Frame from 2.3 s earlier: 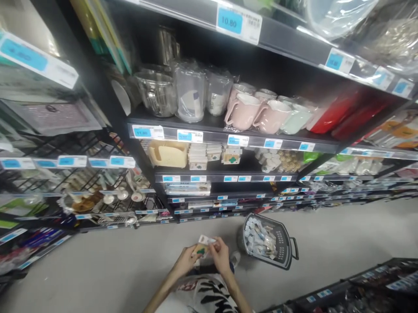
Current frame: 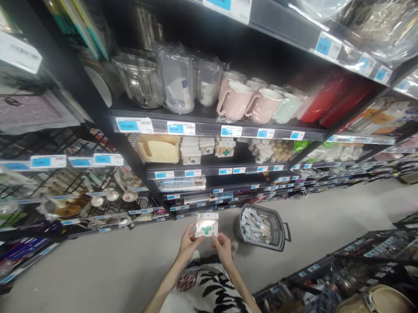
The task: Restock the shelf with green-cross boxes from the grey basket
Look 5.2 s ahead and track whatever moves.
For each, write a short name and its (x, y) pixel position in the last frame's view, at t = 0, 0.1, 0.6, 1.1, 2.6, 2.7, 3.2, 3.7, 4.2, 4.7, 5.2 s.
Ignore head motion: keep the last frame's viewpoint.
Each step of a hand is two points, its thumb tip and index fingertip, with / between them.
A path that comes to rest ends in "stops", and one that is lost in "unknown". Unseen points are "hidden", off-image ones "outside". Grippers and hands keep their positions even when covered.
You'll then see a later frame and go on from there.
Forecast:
small box with green cross: (207, 226) (208, 226) (211, 228) (211, 234) (203, 236) (203, 236) (202, 235) (209, 236) (209, 236) (208, 237) (202, 230)
left hand: (205, 235)/(197, 222) (205, 235)/(197, 223) (208, 237)/(203, 225) (207, 235)/(206, 226) (207, 239)/(205, 230) (207, 240)/(205, 230) (207, 241)/(202, 226) (209, 249)/(209, 226) (205, 250)/(209, 226) (201, 248)/(209, 226) (197, 232)/(209, 227)
right hand: (213, 235)/(212, 240) (212, 237)/(210, 241) (211, 240)/(210, 241) (209, 245)/(210, 250) (205, 246)/(203, 252) (205, 247)/(205, 256) (206, 251)/(204, 258) (214, 238)/(213, 244) (215, 238)/(212, 244) (213, 238)/(210, 242) (224, 232)/(217, 237)

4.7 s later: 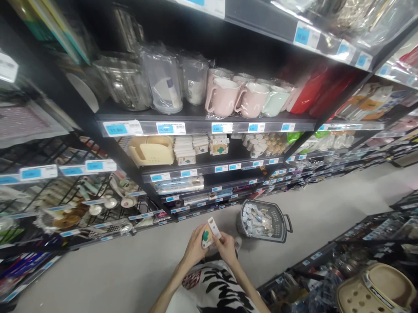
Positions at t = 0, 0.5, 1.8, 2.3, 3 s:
small box with green cross: (209, 234) (202, 228) (206, 228) (205, 234) (214, 200)
left hand: (203, 246)/(209, 224) (197, 230)/(209, 224) (201, 228)/(196, 219) (196, 231)/(196, 227) (209, 197)/(212, 194)
right hand: (213, 235)/(211, 239) (223, 227)/(217, 233) (216, 235)/(212, 237) (215, 235)/(215, 234) (226, 233)/(224, 232)

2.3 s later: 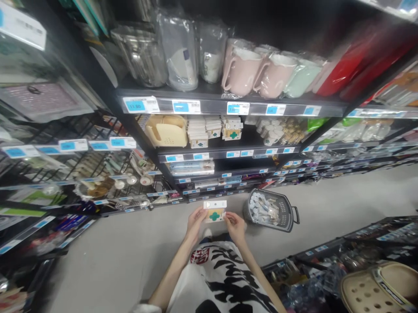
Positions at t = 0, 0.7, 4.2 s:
small box with green cross: (215, 213) (226, 183) (236, 131)
left hand: (207, 210)/(207, 207) (221, 179)/(224, 177) (234, 138)/(241, 134)
right hand: (224, 216)/(224, 214) (234, 215)/(233, 214) unknown

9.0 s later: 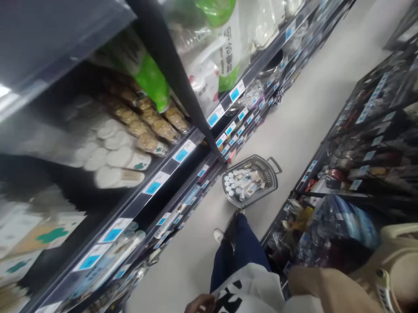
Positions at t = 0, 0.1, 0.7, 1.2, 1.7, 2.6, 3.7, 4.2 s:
small box with green cross: hidden hidden hidden hidden hidden (246, 188) hidden (222, 205)

